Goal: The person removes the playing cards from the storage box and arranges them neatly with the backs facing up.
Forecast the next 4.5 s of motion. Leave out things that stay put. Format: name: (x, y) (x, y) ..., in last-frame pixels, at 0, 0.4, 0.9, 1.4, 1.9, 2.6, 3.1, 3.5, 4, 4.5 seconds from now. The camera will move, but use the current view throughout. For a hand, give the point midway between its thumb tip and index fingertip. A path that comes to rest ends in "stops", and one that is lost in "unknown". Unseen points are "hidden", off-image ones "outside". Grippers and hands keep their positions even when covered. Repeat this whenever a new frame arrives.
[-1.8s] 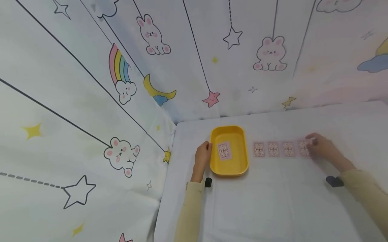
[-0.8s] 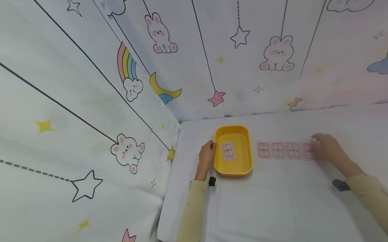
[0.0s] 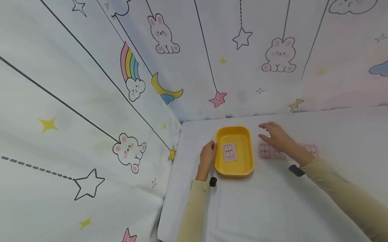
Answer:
pink-backed playing card: (229, 151) (229, 151) (229, 151) (229, 151) (227, 151) (228, 149) (228, 148) (233, 144) (255, 143) (281, 141)
right hand: (261, 132) (243, 134) (231, 136) (225, 143) (230, 149) (230, 142) (231, 140) (237, 137) (258, 135) (285, 132)

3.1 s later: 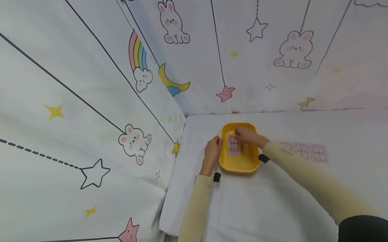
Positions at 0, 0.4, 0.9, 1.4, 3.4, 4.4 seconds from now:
pink-backed playing card: (234, 145) (239, 141) (263, 141) (290, 140) hidden (339, 154)
right hand: (237, 137) (244, 134) (265, 133) (294, 131) unknown

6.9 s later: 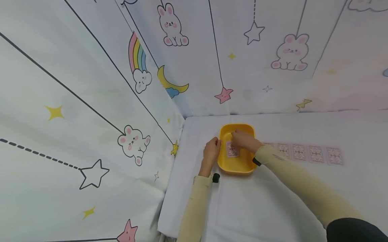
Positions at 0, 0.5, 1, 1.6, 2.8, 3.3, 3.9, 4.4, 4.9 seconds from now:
pink-backed playing card: (233, 149) (231, 148) (233, 147) (239, 141) (276, 140) (286, 142) (303, 139) (317, 141) (327, 144)
right hand: (233, 142) (235, 146) (236, 136) (243, 135) (280, 134) (290, 135) (307, 132) (321, 134) (333, 137)

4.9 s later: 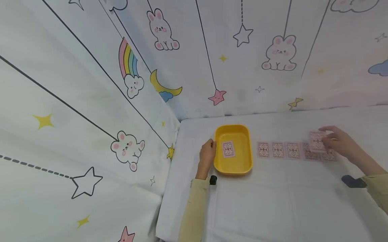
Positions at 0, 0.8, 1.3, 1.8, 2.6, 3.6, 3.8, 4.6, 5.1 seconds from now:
pink-backed playing card: (318, 141) (345, 151) hidden hidden (347, 154) stops
right hand: (324, 134) (354, 144) unknown

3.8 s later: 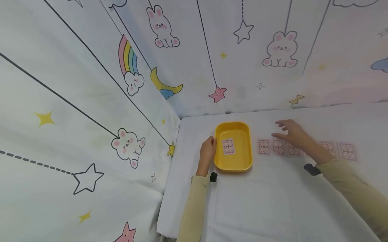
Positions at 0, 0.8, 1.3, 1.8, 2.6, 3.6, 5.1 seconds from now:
pink-backed playing card: (229, 147) (229, 147) (229, 147) (227, 146) (227, 143) (254, 135) (290, 134)
right hand: (276, 130) (243, 132) (228, 137) (227, 145) (229, 137) (257, 129) (295, 128)

